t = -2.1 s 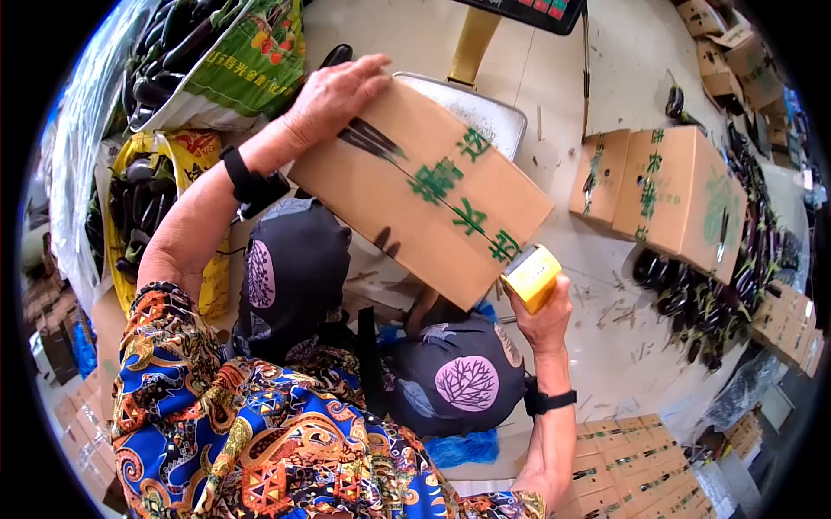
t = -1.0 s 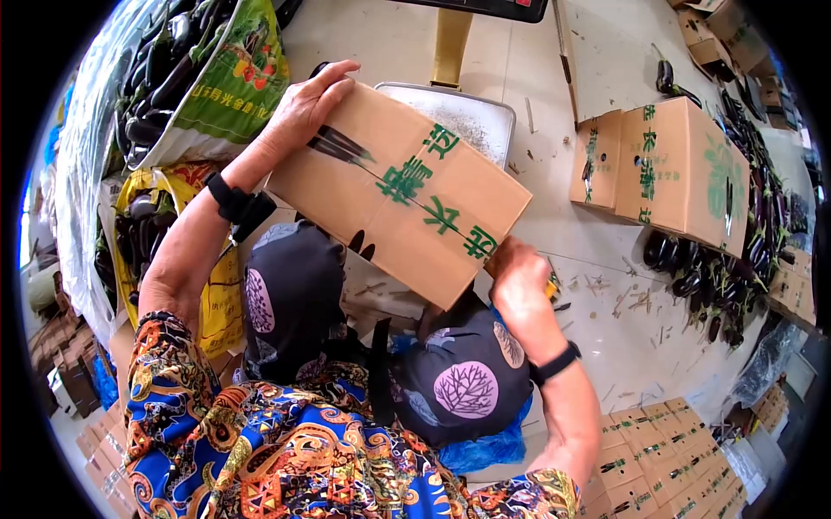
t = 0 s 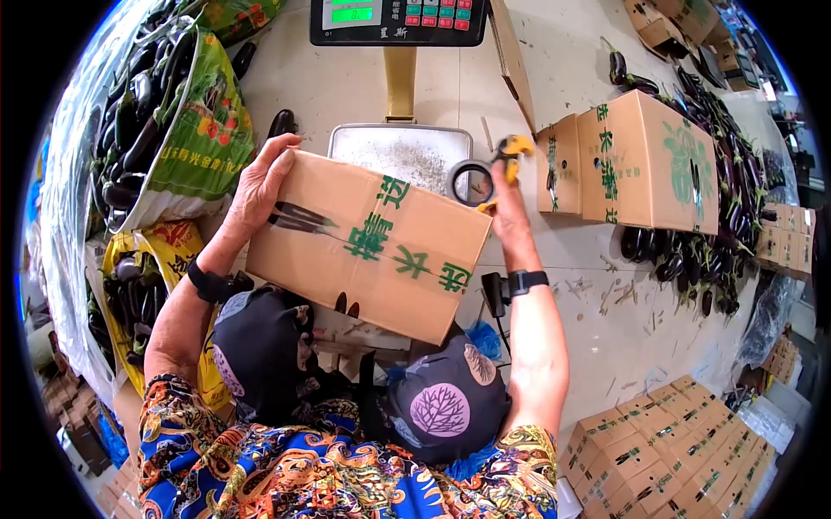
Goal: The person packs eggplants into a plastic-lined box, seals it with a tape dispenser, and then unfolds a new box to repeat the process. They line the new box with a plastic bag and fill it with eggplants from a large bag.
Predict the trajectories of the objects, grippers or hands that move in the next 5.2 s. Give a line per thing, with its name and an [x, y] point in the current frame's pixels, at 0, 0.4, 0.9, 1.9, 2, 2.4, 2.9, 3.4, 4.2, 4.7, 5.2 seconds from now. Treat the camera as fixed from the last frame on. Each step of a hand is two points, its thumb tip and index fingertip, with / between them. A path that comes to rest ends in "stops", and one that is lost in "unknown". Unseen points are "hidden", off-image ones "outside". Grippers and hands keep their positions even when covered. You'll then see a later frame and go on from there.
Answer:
sealed cardboard box with green print: [370, 244] [369, 242] [349, 244] [456, 272] [490, 281] [596, 295] [612, 270] [617, 271] [610, 266] [602, 263] [589, 291]
yellow tape dispenser: [491, 175] [454, 160] stops
foldable empty cardboard box: [513, 62] [513, 62] [513, 62] [513, 62] [513, 62] [513, 62] [513, 62] [513, 62] [513, 62] [513, 62] outside
left hand: [288, 154]/[297, 143] [282, 147]/[299, 134] [296, 161]/[305, 126] [399, 166]/[421, 190] [448, 172]/[465, 207] [568, 236]/[553, 247] [592, 272]/[577, 229] [584, 244]/[565, 216] [586, 284]/[566, 254] [541, 83]/[500, 74] outside
right hand: [502, 163]/[490, 165] [510, 179]/[486, 172] [427, 225]/[467, 183] [519, 313]/[505, 306] [544, 331]/[529, 323] [615, 341]/[608, 332] [616, 299]/[600, 289] [618, 296]/[609, 293] [638, 287]/[650, 296] [616, 298]/[627, 299] [580, 320]/[589, 310]

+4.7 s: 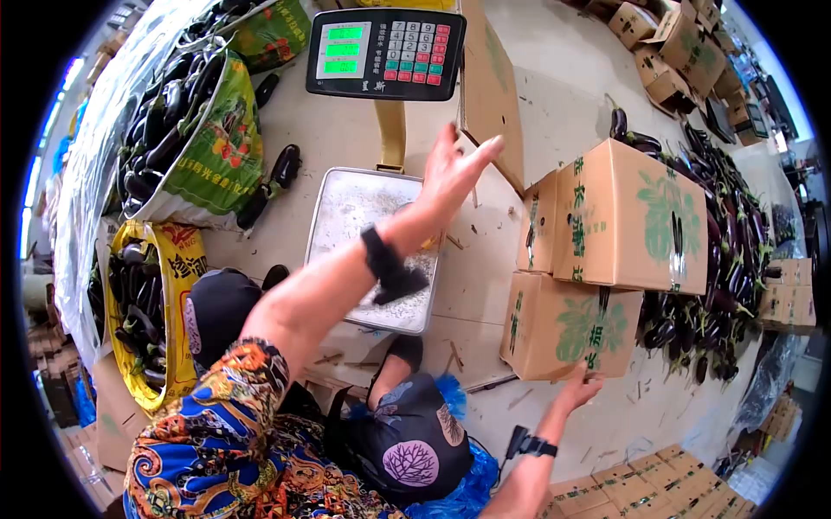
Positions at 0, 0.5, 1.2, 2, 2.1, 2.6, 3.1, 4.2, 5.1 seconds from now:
sealed cardboard box with green print: [571, 327] [531, 354] stops
foldable empty cardboard box: [491, 91] [509, 32] [199, 279] [263, 301] [255, 299] [250, 292] [309, 271] [277, 260] [297, 270]
left hand: [492, 140]/[464, 131] [377, 8]/[391, 7] [99, 199]/[105, 182] [208, 153]/[241, 100] [183, 158]/[230, 106] [155, 190]/[183, 146] [207, 249]/[223, 203] [201, 178]/[210, 133] [231, 169]/[242, 164]
right hand: [586, 364]/[600, 366] [527, 383]/[540, 374] [337, 478]/[251, 510] [251, 378]/[264, 351] [244, 375]/[259, 343] [259, 347]/[289, 315] [404, 239]/[472, 217] [274, 225]/[247, 184] [369, 250]/[397, 218]

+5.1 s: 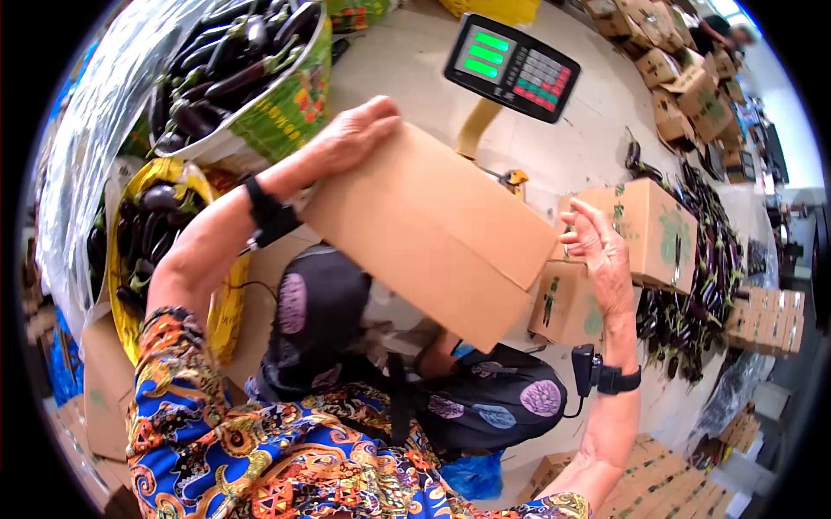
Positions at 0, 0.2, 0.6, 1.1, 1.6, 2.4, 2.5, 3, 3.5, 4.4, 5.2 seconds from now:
yellow tape dispenser: [514, 183] [514, 183] [508, 202] [647, 254] [645, 260] [491, 225] [485, 222] [468, 217] [441, 204] [397, 191] [390, 181]
foldable empty cardboard box: [431, 234] [431, 258] [439, 256] [457, 243] [458, 242] [442, 251] [432, 251] [432, 251] [432, 251] [455, 249] [452, 246]
left hand: [396, 124]/[399, 123] [406, 137]/[409, 135] [425, 144]/[430, 139] [438, 136]/[435, 129] [437, 141]/[434, 136] [444, 141]/[439, 126] [444, 143]/[440, 145] [446, 167]/[452, 196] [425, 160]/[419, 174] [387, 181]/[380, 183] [397, 145]/[402, 147]
right hand: [563, 229]/[561, 210] [553, 242]/[559, 237] [501, 218]/[514, 220] [630, 267]/[634, 252] [632, 274]/[647, 252] [500, 268]/[540, 216] [500, 269]/[538, 215] [497, 267]/[534, 215] [480, 270]/[519, 203] [469, 260]/[492, 196] [462, 249]/[482, 187]

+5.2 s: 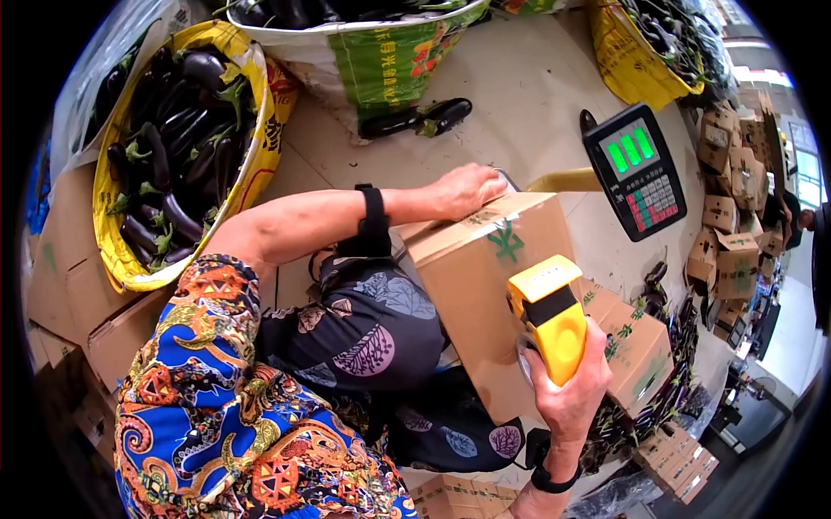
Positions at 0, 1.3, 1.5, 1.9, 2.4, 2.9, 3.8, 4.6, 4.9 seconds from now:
yellow tape dispenser: [549, 318] [543, 405] [540, 405] [517, 406] [521, 398] [531, 394] [514, 381] [509, 351] [521, 354]
foldable empty cardboard box: [491, 296] [502, 308] [498, 311] [501, 306] [500, 308] [500, 310] [498, 311] [493, 307] [470, 280]
left hand: [509, 184]/[504, 180] [559, 262]/[574, 248] [559, 262]/[577, 250] [561, 263]/[578, 251] [562, 264]/[580, 251] [566, 267]/[582, 254] [561, 271]/[578, 259] [562, 255]/[585, 240] [562, 218]/[577, 183]
right hand: [530, 351]/[580, 317] [521, 412]/[560, 404] [513, 406]/[551, 403] [497, 409]/[528, 405] [509, 410]/[532, 399] [530, 400]/[548, 384] [499, 366]/[516, 356] [455, 308]/[463, 296] [429, 315]/[439, 296]

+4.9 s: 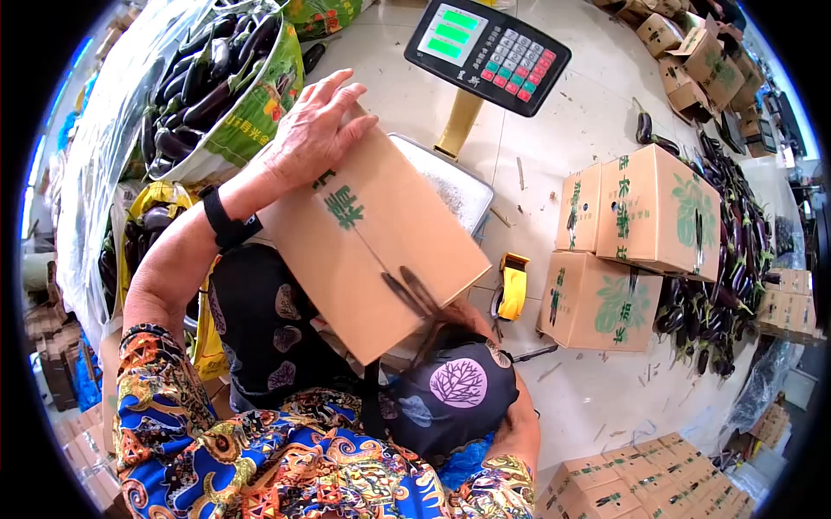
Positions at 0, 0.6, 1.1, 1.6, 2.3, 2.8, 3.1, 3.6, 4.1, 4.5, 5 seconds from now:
foldable empty cardboard box: [374, 236] [361, 212] [401, 213] [367, 239] [353, 246] [381, 242] [389, 242] [402, 279] stops
left hand: [366, 121]/[361, 89] [319, 97]/[327, 86] [288, 155]/[299, 143] [341, 230]/[337, 228] [272, 197]/[300, 148] [293, 198]/[320, 174] [316, 207]/[323, 211] [301, 215]/[310, 220] [264, 196]/[272, 193] [254, 227]/[274, 210] [251, 204]/[261, 195]
right hand: [422, 304]/[425, 283] [454, 255]/[448, 247] [509, 284]/[512, 246] [334, 360]/[332, 353] [390, 246]/[430, 211] [489, 244]/[488, 244] [479, 232]/[460, 238] [484, 369]/[509, 340] [459, 469]/[460, 467] [452, 396]/[465, 398] [485, 403]/[490, 402]

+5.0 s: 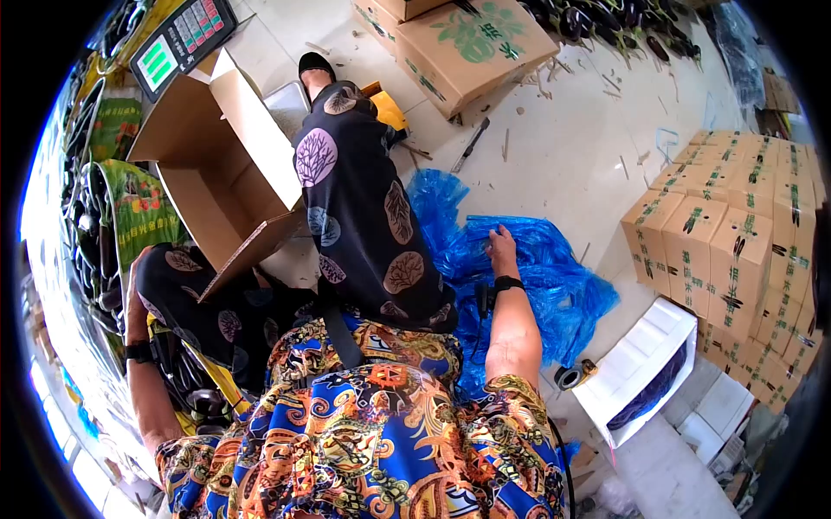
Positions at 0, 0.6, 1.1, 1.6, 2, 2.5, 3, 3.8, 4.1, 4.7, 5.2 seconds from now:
blue plastic bag: [519, 266] [194, 224] [145, 228] [177, 178] [203, 179] [172, 213] [159, 234] [170, 226] [145, 231] [147, 228] [101, 261]
left hand: [159, 260]/[162, 249] [240, 191]/[243, 84] [178, 224]/[177, 215] [159, 201]/[170, 200] [140, 186]/[147, 184] [115, 207]/[120, 207] [171, 197]/[170, 175] [192, 159]/[228, 155] [152, 165]/[160, 156] [102, 227]/[107, 221] [94, 209]/[98, 203]
right hand: [492, 227]/[499, 223] [278, 251]/[209, 231] [255, 62]/[239, 38] [449, 3]/[439, 9] [542, 87]/[539, 88] [546, 92]/[538, 95] [269, 135]/[262, 100] [235, 206]/[245, 195] [233, 191]/[243, 193] [429, 51]/[432, 38] [215, 260]/[193, 235]

